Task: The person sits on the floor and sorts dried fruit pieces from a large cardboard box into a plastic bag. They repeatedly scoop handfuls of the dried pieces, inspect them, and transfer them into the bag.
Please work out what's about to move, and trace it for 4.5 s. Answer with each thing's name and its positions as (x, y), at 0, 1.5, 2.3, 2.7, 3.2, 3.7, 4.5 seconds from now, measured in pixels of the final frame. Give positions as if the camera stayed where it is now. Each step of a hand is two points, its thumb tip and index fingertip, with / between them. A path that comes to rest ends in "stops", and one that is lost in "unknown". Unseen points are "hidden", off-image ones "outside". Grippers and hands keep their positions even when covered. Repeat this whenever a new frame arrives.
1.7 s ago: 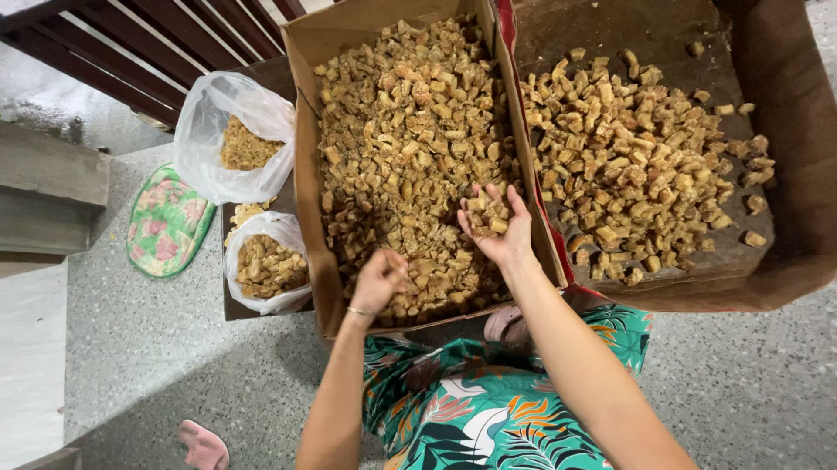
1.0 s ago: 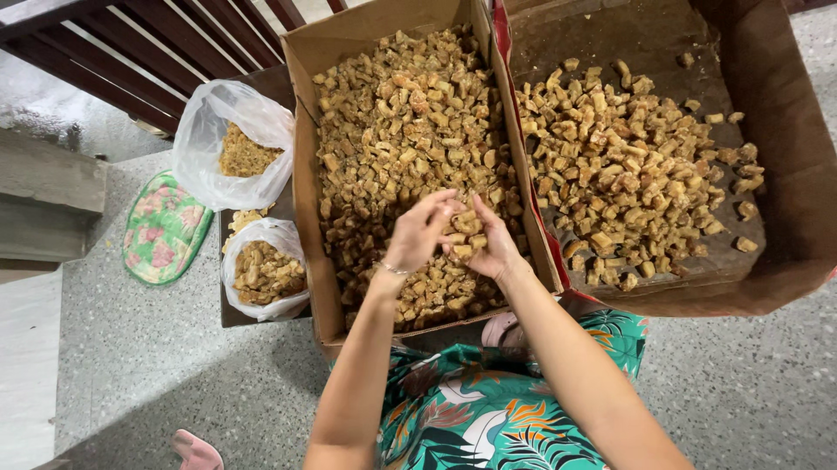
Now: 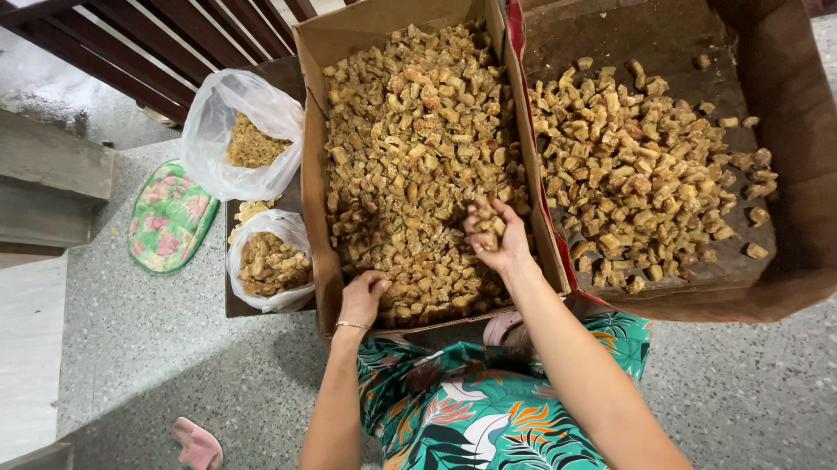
handful of dried fruit pieces: (487, 225) (479, 225) (660, 194) hidden hidden hidden hidden
left hand: (384, 281)/(377, 272) (418, 227)/(415, 211) (419, 249)/(424, 236) (450, 248)/(448, 235) (438, 227)/(442, 218) (498, 288)/(496, 229) (439, 267)/(444, 235)
right hand: (493, 198)/(480, 196) (490, 192)/(472, 197) (693, 141)/(697, 140) (469, 212)/(460, 206) (523, 209)/(519, 198) (644, 197)/(666, 176) (476, 202)/(469, 198)

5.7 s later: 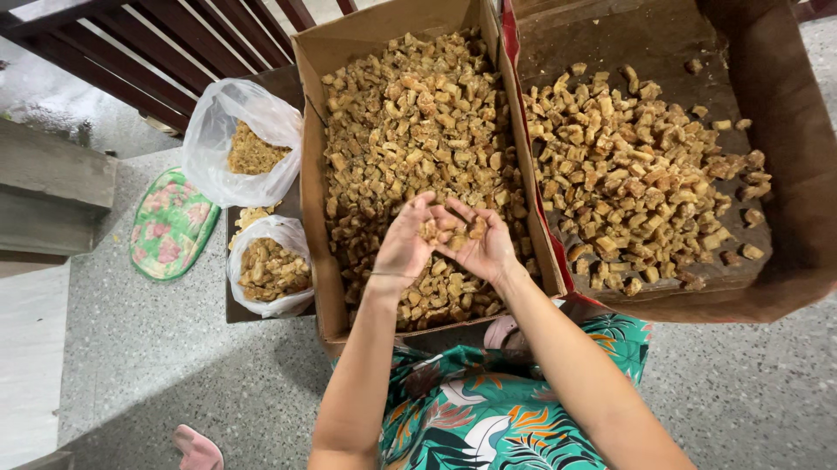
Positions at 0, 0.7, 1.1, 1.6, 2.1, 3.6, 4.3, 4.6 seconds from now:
handful of dried fruit pieces: (456, 232) (457, 237) (470, 234) (478, 228) (472, 227) (462, 225) (465, 225) (474, 224)
left hand: (422, 207)/(437, 197) (440, 203)/(448, 181) (407, 287)/(374, 257) (426, 313)/(408, 284) (398, 290)/(390, 278) (407, 211)/(411, 191) (416, 223)/(424, 202) (409, 288)/(393, 266)
right hand: (478, 206)/(447, 202) (469, 201)/(443, 213) (471, 209)/(461, 211) (485, 208)/(477, 198) (494, 201)/(469, 200) (489, 198)/(451, 195) (493, 197)/(457, 200) (499, 197)/(467, 199)

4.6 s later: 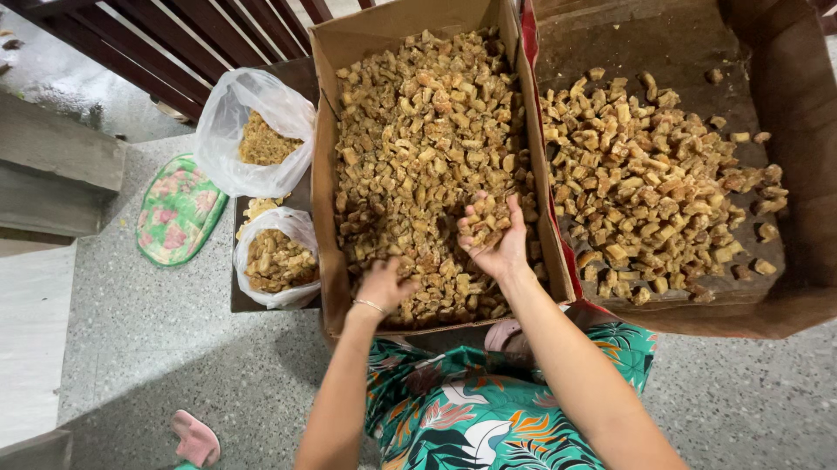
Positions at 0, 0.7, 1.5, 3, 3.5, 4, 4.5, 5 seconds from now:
handful of dried fruit pieces: (488, 221) (489, 220) (483, 218) (454, 240) (453, 246) (454, 241) (454, 246) (466, 234)
left hand: (418, 281)/(403, 259) (380, 261)/(395, 279) (394, 243)/(403, 252) (426, 225)/(442, 210) (435, 230)/(434, 209) (408, 215)/(417, 206) (431, 231)/(433, 214) (458, 230)/(467, 210)
right hand: (515, 194)/(482, 194) (517, 197)/(482, 193) (505, 192)/(473, 193) (469, 202)/(439, 218) (448, 223)/(434, 220) (450, 228)/(436, 215) (446, 227)/(437, 220) (471, 200)/(446, 204)

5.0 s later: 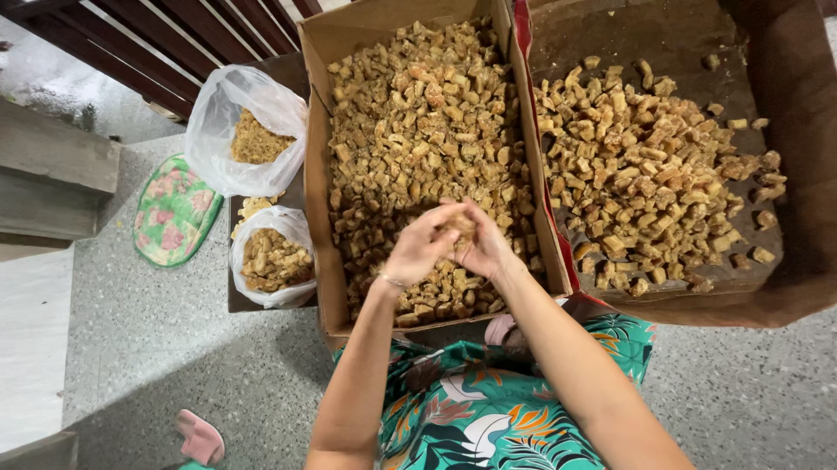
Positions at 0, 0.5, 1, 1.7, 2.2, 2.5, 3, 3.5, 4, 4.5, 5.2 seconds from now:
handful of dried fruit pieces: (462, 232) (491, 220) (544, 190) hidden hidden hidden hidden hidden hidden hidden hidden
handful of dried fruit pieces: hidden hidden hidden hidden (445, 227) (452, 235) (460, 225) (469, 227) (454, 233) stops
left hand: (453, 230)/(462, 209) (456, 298)/(440, 264) (447, 305)/(437, 279) (412, 250)/(420, 220) (438, 202)/(445, 190) (437, 192)/(452, 184) (393, 220)/(394, 204) (386, 280)/(378, 265) (423, 239)/(423, 234) (443, 200)/(449, 186) (431, 205)/(427, 174)
right hand: (466, 198)/(441, 202) (509, 193)/(485, 199) (567, 164)/(548, 165) (475, 179)/(468, 188) (463, 193)/(423, 205) (470, 193)/(445, 205) (467, 198)/(447, 194) (483, 199)/(468, 202) (477, 194)/(441, 194) (474, 191)/(447, 200) (468, 196)/(450, 201)

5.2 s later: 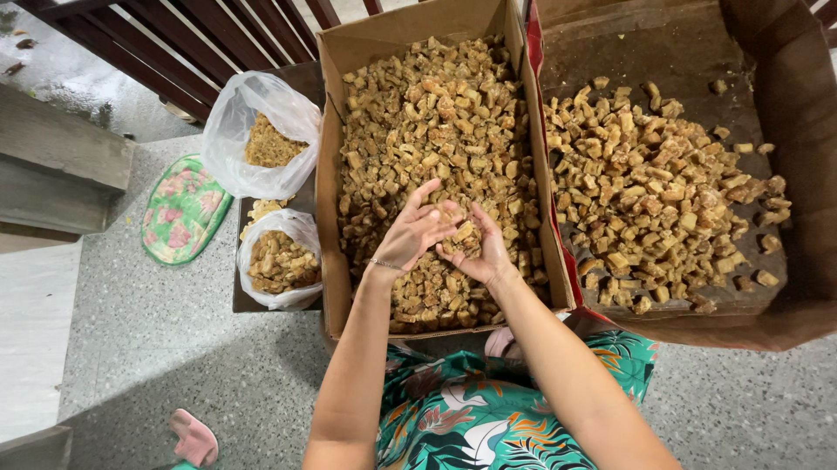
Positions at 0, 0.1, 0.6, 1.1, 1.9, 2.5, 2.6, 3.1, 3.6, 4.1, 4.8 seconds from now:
handful of dried fruit pieces: (462, 238) (463, 236) (459, 235) (509, 207) hidden hidden hidden hidden hidden hidden hidden
handful of dried fruit pieces: hidden hidden hidden hidden hidden hidden hidden hidden hidden (448, 240) (470, 237)
left hand: (439, 211)/(437, 180) (437, 207)/(434, 181) (398, 241)/(397, 231) (388, 248)/(386, 238) (391, 247)/(386, 236) (393, 234)/(387, 224) (402, 187)/(377, 169) (433, 202)/(417, 170) (423, 277)/(426, 260) (453, 211)/(467, 201) (403, 252)/(375, 226)
right hand: (475, 204)/(457, 209) (478, 202)/(459, 207) (464, 213)/(448, 198) (512, 199)/(518, 170) (610, 211)/(636, 168) (611, 140)/(646, 112) (607, 152)/(642, 119) (578, 156)/(608, 133) (461, 204)/(459, 199) (467, 200)/(430, 209) (481, 202)/(466, 209)

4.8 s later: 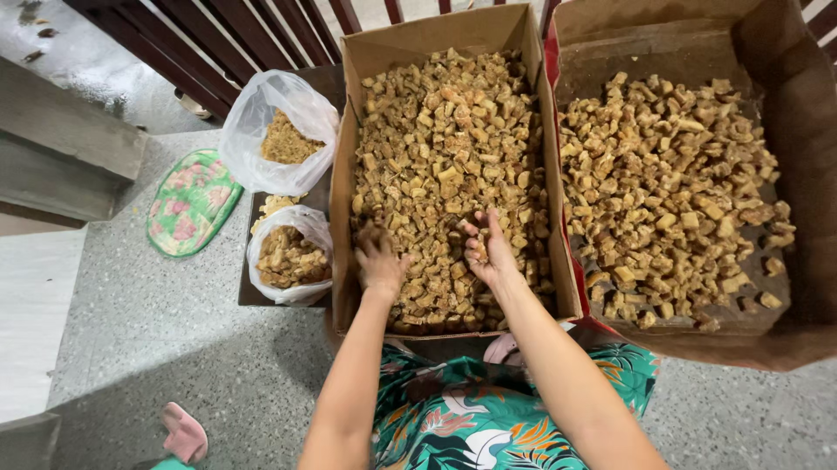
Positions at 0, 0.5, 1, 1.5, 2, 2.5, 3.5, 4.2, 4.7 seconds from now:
left hand: (413, 255)/(387, 228) (394, 277)/(384, 263) (450, 257)/(473, 233) (457, 229)/(475, 204) (476, 258)/(477, 242) (479, 257)/(477, 235) (426, 185)/(427, 181) (385, 171)/(387, 175) (375, 173)/(377, 179)
right hand: (494, 211)/(479, 217) (486, 212)/(469, 218) (488, 208)/(450, 217) (491, 208)/(454, 211) (488, 210)/(458, 212) (488, 214)/(458, 216) (498, 205)/(478, 206) stops

